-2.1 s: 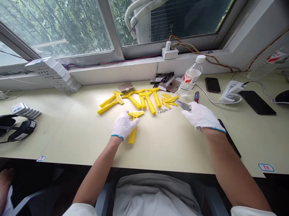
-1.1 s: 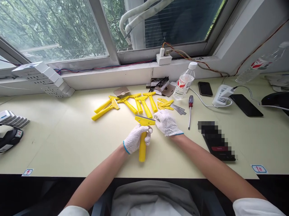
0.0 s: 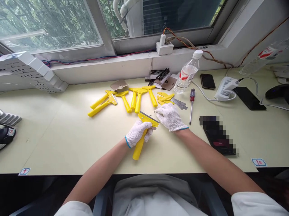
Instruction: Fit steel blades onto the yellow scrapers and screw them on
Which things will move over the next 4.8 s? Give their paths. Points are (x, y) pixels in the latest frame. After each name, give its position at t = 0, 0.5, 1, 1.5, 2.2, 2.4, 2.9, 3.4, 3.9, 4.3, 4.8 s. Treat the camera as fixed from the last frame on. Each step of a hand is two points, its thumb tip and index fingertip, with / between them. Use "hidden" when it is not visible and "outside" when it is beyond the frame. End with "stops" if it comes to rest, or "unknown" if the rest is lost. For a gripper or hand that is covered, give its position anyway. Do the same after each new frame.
left hand: (151, 124)/(152, 131) (150, 127)/(152, 131) (153, 124)/(152, 132) (152, 130)/(151, 136) (153, 134)/(153, 135) (153, 134)/(153, 136) (153, 136)/(153, 138) (156, 133)/(153, 138) (156, 135)/(152, 139) (153, 133)/(150, 137) (149, 130)/(152, 130)
right hand: (155, 114)/(156, 110) (153, 117)/(154, 109) (155, 124)/(155, 118) (154, 124)/(156, 126) (155, 128)/(156, 126) (156, 129)/(156, 126) (156, 131)/(156, 126) (155, 131)/(156, 126) (156, 132)/(155, 127) (156, 130)/(155, 130) (154, 129)/(152, 130)

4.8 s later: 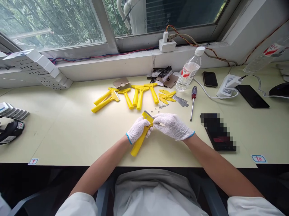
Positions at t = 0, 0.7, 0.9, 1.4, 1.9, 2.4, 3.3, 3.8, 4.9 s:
yellow scraper with steel blade: (144, 132) (144, 131) (145, 132) (145, 132) (145, 132) (145, 131) (145, 128) (146, 129) (126, 117)
left hand: (150, 125)/(153, 125) (151, 122)/(153, 126) (152, 123)/(153, 126) (151, 123)/(152, 127) (152, 123)/(152, 127) (152, 126)/(148, 117) (149, 123)/(149, 116) (149, 125)/(150, 116) (128, 106)/(129, 104)
right hand: (155, 124)/(153, 126) (154, 122)/(154, 123) (152, 122)/(152, 116) (151, 124)/(151, 117) (154, 121)/(158, 121) (155, 122)/(157, 123) (159, 111)/(159, 111) (165, 113)/(162, 113) (159, 116)/(158, 119)

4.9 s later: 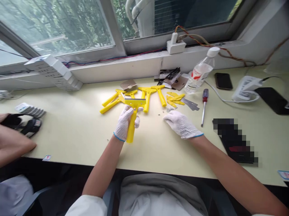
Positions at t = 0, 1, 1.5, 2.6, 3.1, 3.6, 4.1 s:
yellow scraper with steel blade: (133, 119) (152, 129) (156, 127) (157, 125) (159, 123) (157, 122) (159, 122)
small metal screw: hidden (100, 145) (101, 143) (155, 115) stops
left hand: (135, 109)/(135, 106) (152, 124)/(149, 123) (103, 145)/(102, 143) (151, 114)/(151, 116) (153, 114)/(153, 116) stops
right hand: (166, 119)/(164, 122) (149, 135)/(148, 130) (152, 131)/(152, 127) (155, 131)/(156, 130) (158, 129)/(158, 132) (161, 130)/(162, 134) (163, 130)/(161, 133)

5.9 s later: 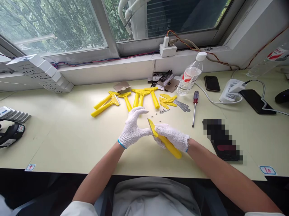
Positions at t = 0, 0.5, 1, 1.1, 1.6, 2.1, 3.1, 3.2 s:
yellow scraper with steel blade: (163, 139) (161, 132) (151, 126) (149, 126) (147, 131) (150, 135) (152, 140) (151, 141)
small metal screw: hidden hidden hidden hidden (163, 115) (159, 120) (157, 124) (157, 125)
left hand: (155, 130)/(149, 114) (155, 125)/(155, 125) (146, 116)/(147, 114) (144, 114)/(145, 114) (147, 115)/(147, 119) (154, 123)/(155, 125) (159, 131)/(157, 126) (159, 132)/(156, 127)
right hand: (166, 122)/(174, 133) (156, 119)/(155, 123) (171, 109)/(169, 117) (174, 107)/(173, 116) (170, 110)/(170, 120) (168, 119)/(169, 121) (159, 125)/(160, 128) (158, 126)/(158, 128)

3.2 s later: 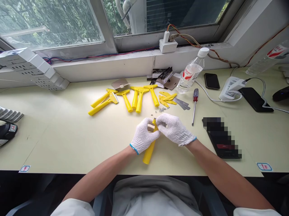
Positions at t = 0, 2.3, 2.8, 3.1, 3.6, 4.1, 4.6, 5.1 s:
yellow scraper with steel blade: (151, 140) (151, 137) (150, 138) (150, 137) (150, 138) (150, 138) (150, 138) (143, 134)
screwdriver with red and clear handle: (195, 104) hidden (202, 108) (205, 109) (201, 110) (201, 109) (202, 110) (197, 109)
left hand: (159, 131)/(156, 125) (160, 130)/(154, 126) (159, 130)/(154, 126) (159, 129)/(153, 126) (159, 130)/(154, 126) (159, 131)/(154, 127) (158, 131)/(154, 127) (151, 126)/(147, 123)

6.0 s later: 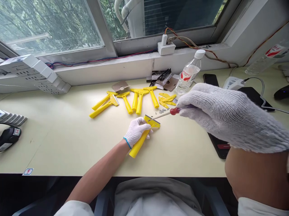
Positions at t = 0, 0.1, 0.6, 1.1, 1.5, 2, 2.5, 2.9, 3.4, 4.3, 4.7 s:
screwdriver with red and clear handle: (177, 110) (179, 113) (180, 115) (180, 116) (181, 116) (178, 114) (182, 114) (179, 117) (182, 116) (183, 115) (183, 118)
right hand: (182, 110)/(181, 111) (182, 108)/(184, 108) (183, 116)/(186, 115) (182, 117)/(189, 115) (186, 116)/(189, 116) (182, 117)/(188, 112) (186, 117)/(190, 116) (185, 118)/(190, 117) (189, 118)/(189, 118) (192, 116)/(190, 117) (191, 121)/(190, 122)

